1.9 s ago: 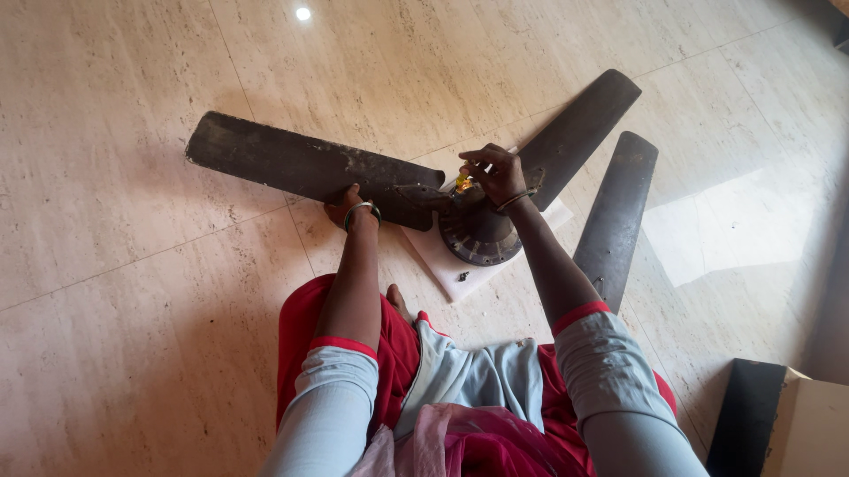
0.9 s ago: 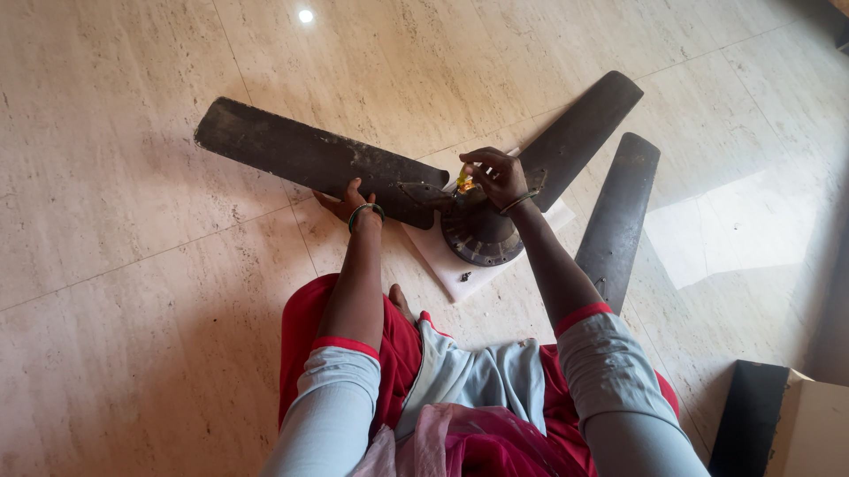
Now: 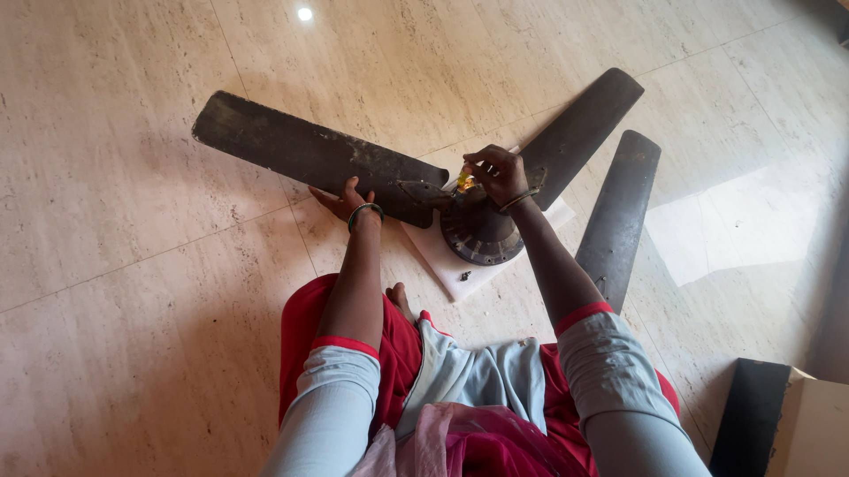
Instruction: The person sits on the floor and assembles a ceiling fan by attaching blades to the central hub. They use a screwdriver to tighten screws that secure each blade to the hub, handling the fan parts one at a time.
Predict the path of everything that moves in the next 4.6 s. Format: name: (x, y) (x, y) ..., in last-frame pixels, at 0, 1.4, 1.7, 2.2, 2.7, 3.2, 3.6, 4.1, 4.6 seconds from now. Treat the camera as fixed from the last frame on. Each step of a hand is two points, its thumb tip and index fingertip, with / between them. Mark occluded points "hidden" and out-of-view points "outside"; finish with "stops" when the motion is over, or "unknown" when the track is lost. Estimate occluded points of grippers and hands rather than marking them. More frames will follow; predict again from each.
left hand: (355, 181)/(311, 188) (354, 183)/(310, 186) (355, 182)/(311, 186) (354, 184)/(311, 186) (351, 188)/(334, 190) stops

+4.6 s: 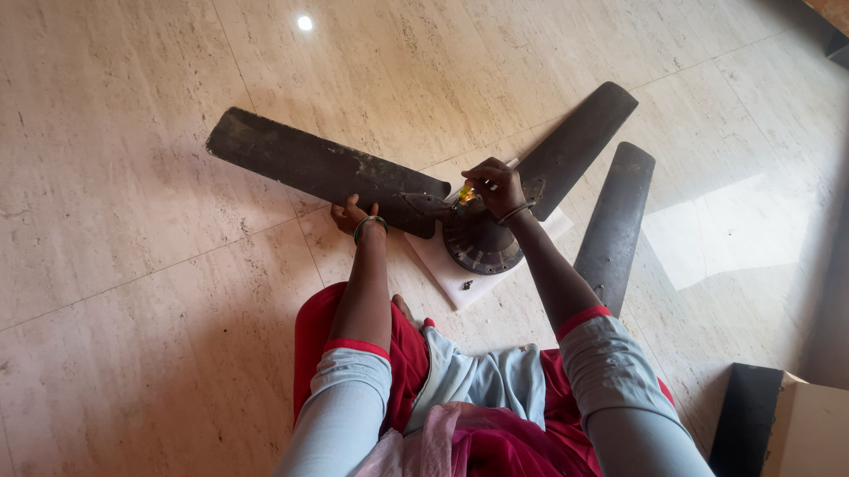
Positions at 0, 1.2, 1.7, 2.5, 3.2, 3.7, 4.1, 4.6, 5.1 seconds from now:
left hand: (355, 199)/(340, 198) (354, 200)/(339, 198) (354, 199)/(338, 199) (353, 199)/(340, 199) (351, 200)/(337, 198) (366, 199)/(340, 213) (476, 273)/(460, 229) (470, 281)/(456, 226) (462, 282)/(456, 228)
right hand: (467, 181)/(463, 171) (465, 186)/(462, 175) (464, 190)/(464, 173) (466, 184)/(463, 177) (462, 183)/(463, 176) (455, 185)/(459, 178) (460, 183)/(463, 175) (458, 199)/(457, 194) (456, 199)/(453, 193)

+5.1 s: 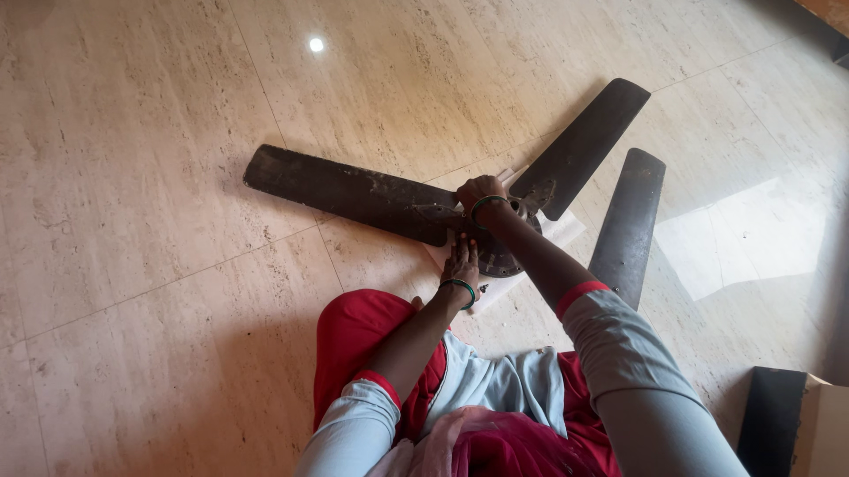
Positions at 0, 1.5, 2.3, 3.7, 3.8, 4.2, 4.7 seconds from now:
left hand: (476, 292)/(470, 238) (470, 293)/(476, 288) (473, 288)/(471, 290) (467, 288)/(470, 291) (464, 289)/(470, 291) (479, 291)/(484, 289) (390, 217)/(395, 222)
right hand: (470, 209)/(466, 203) (543, 296)/(546, 292) (541, 297)/(544, 292) (533, 295)/(535, 293) (533, 295)/(535, 293) (535, 294)/(535, 293) (532, 296)/(538, 284)

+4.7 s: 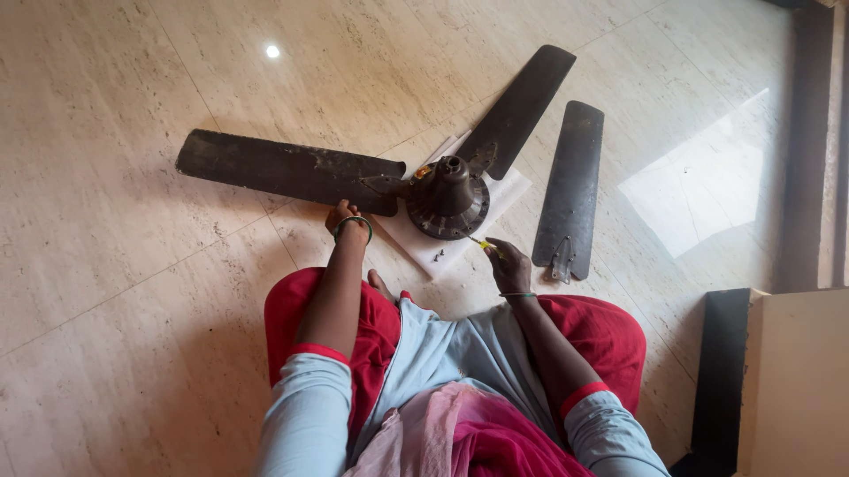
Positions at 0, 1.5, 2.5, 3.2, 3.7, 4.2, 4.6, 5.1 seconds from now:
yellow-handled screwdriver: (484, 245) (454, 259) (454, 230) (480, 234) (483, 236) (493, 235) (475, 243) (468, 252)
left hand: (345, 197)/(350, 201) (368, 206)/(368, 216) (372, 210)/(371, 212) (369, 202)/(369, 204) (349, 201)/(349, 207) (344, 207)/(341, 215) (352, 204)/(351, 212) (361, 206)/(362, 213)
right hand: (486, 251)/(490, 239) (458, 266)/(466, 262) (459, 241)/(467, 239) (477, 237)/(483, 239) (479, 238)/(483, 236) (496, 236)/(490, 220) (478, 248)/(472, 220) (473, 254)/(463, 226)

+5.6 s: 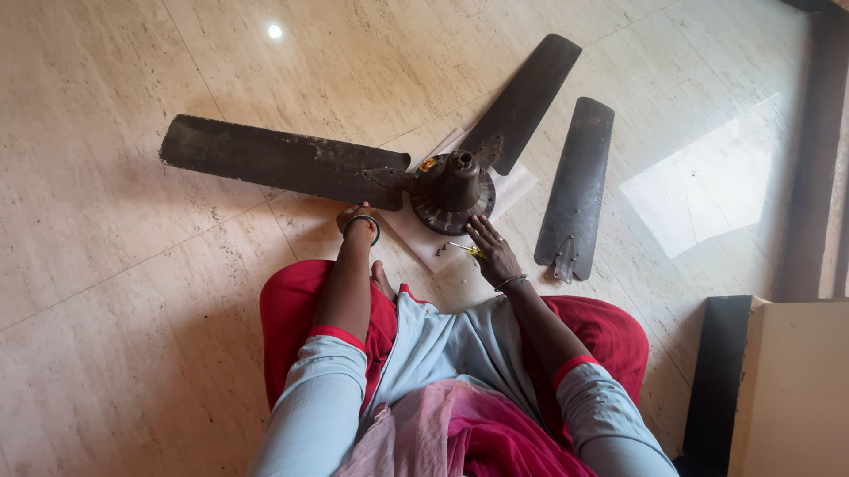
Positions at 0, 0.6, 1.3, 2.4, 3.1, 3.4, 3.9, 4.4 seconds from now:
yellow-handled screwdriver: (471, 249) (496, 228) (499, 215) stops
right hand: (474, 253)/(467, 224) (482, 228)/(489, 207) (492, 210)/(493, 228) (487, 213)/(487, 225) stops

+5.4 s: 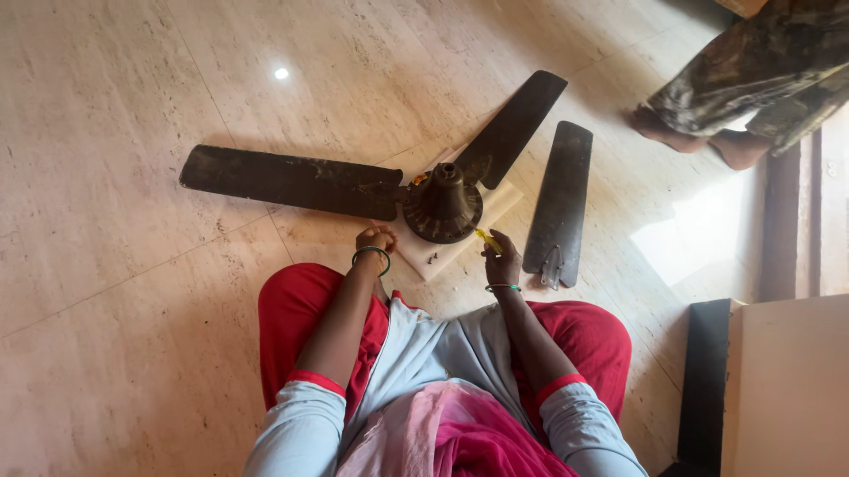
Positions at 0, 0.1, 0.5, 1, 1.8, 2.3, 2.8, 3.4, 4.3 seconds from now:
left hand: (391, 233)/(388, 224) (393, 243)/(393, 229) (396, 246)/(398, 240) (386, 238)/(394, 246) (398, 242)/(399, 245) stops

